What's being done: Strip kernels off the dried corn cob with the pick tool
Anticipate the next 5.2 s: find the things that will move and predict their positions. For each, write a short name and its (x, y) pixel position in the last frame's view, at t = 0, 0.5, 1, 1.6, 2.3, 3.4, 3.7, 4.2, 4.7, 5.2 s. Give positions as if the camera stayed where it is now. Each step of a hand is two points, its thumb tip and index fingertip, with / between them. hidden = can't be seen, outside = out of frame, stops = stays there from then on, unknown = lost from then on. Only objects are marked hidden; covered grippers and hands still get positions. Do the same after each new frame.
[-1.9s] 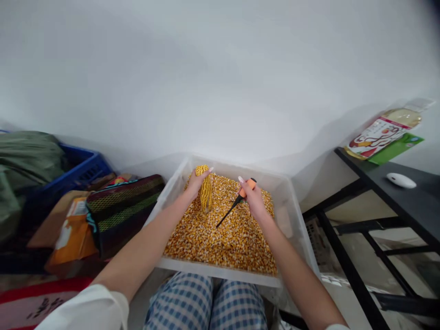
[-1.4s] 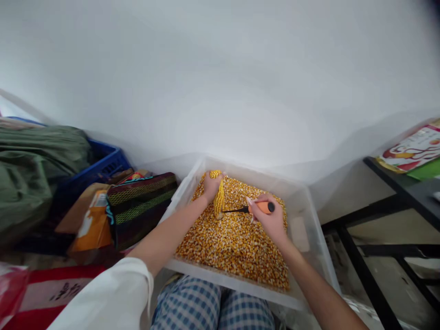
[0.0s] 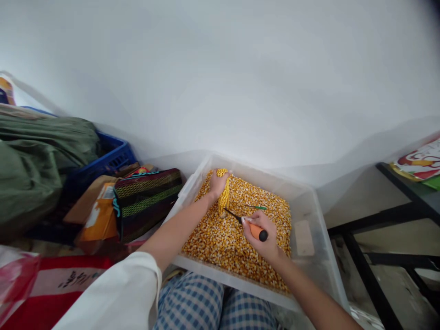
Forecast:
dried yellow corn cob: (223, 192) (229, 193) (230, 195) (228, 195) (234, 196) (226, 196) stops
orange-handled pick tool: (246, 224) (252, 207) (253, 213) (253, 213) (253, 207) (255, 212) (249, 223) (248, 222) (255, 206) (254, 209)
left hand: (230, 172)/(223, 171) (241, 177)/(234, 173) (241, 177)/(234, 174) (238, 177)/(231, 176) (249, 183)/(241, 176) (236, 177)/(231, 175) (236, 177)/(231, 176) (236, 176)/(230, 175) (245, 181)/(238, 177) (241, 179)/(235, 177)
right hand: (247, 225)/(249, 226) (256, 199)/(261, 204) (255, 204)/(259, 209) (255, 209)/(259, 214) (262, 195)/(266, 204) (258, 210)/(262, 214) (248, 226)/(251, 225) (246, 221)/(250, 223) (263, 195)/(265, 201) (259, 201)/(262, 206)

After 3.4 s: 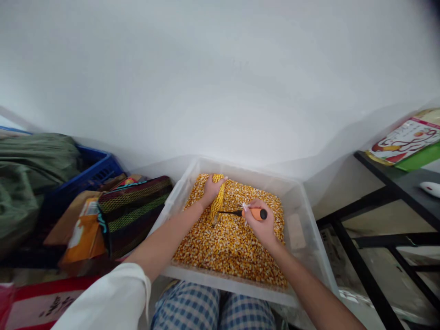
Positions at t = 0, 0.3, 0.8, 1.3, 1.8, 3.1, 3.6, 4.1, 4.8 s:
orange-handled pick tool: (243, 213) (237, 224) (237, 223) (243, 206) (243, 210) (242, 216) (233, 227) (237, 205) (229, 227)
left hand: (225, 179)/(220, 178) (225, 179)/(220, 178) (225, 178)/(220, 177) (233, 182)/(227, 179) (229, 180)/(224, 179) (226, 179)/(222, 179) stops
right hand: (245, 210)/(249, 213) (236, 227)/(239, 226) (235, 223)/(238, 224) (249, 195)/(253, 200) (246, 201)/(251, 205) (244, 215)/(247, 216) (232, 226)/(235, 228) (236, 199)/(241, 204) (222, 233)/(230, 234)

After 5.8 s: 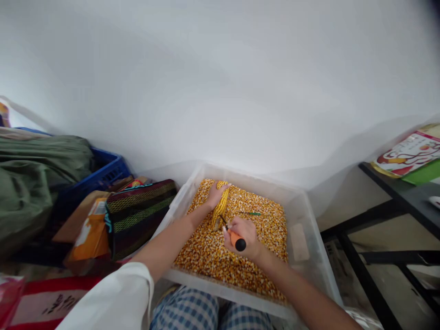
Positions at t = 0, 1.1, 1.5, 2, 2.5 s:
orange-handled pick tool: (231, 234) (243, 205) stops
left hand: (229, 185)/(225, 185) (230, 185)/(225, 186) (230, 185)/(226, 185) (230, 185)/(226, 185) (239, 190)/(235, 186)
right hand: (226, 236)/(230, 239) (248, 191)/(250, 198) (256, 189)/(257, 198) stops

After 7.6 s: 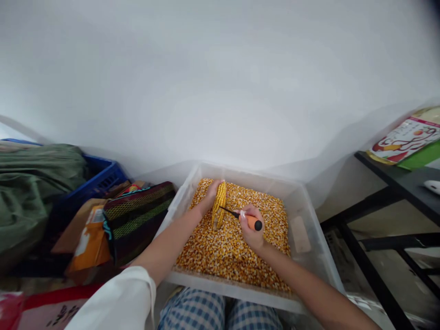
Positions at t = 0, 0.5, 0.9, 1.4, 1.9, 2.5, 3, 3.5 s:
orange-handled pick tool: (241, 216) (248, 197) (243, 182) (237, 188) (238, 195) (235, 184) (244, 183) (241, 190)
right hand: (244, 214)/(247, 214) (259, 180)/(260, 186) (251, 163)/(251, 174) (245, 176)/(245, 185) (247, 185)/(245, 195) (241, 166)/(242, 176) (254, 169)/(254, 179) (250, 180)/(249, 189)

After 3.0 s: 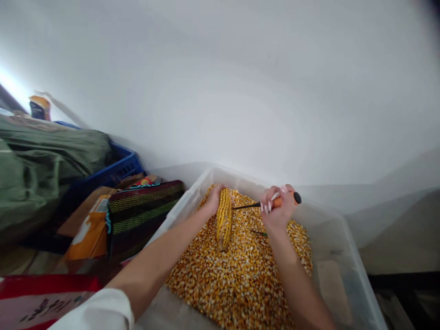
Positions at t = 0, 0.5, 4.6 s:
orange-handled pick tool: (265, 204) (259, 212) (255, 196)
right hand: (281, 188)/(279, 201) (275, 202)/(271, 213) (265, 176)/(267, 188)

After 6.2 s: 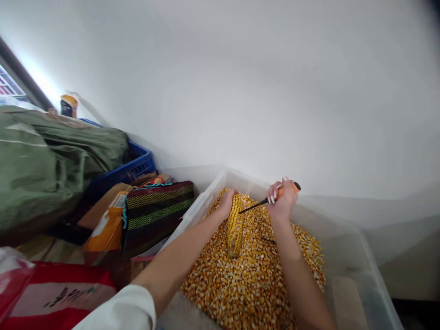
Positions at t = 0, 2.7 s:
orange-handled pick tool: (270, 198) (269, 224)
right hand: (284, 180)/(282, 191) (283, 201)/(283, 210)

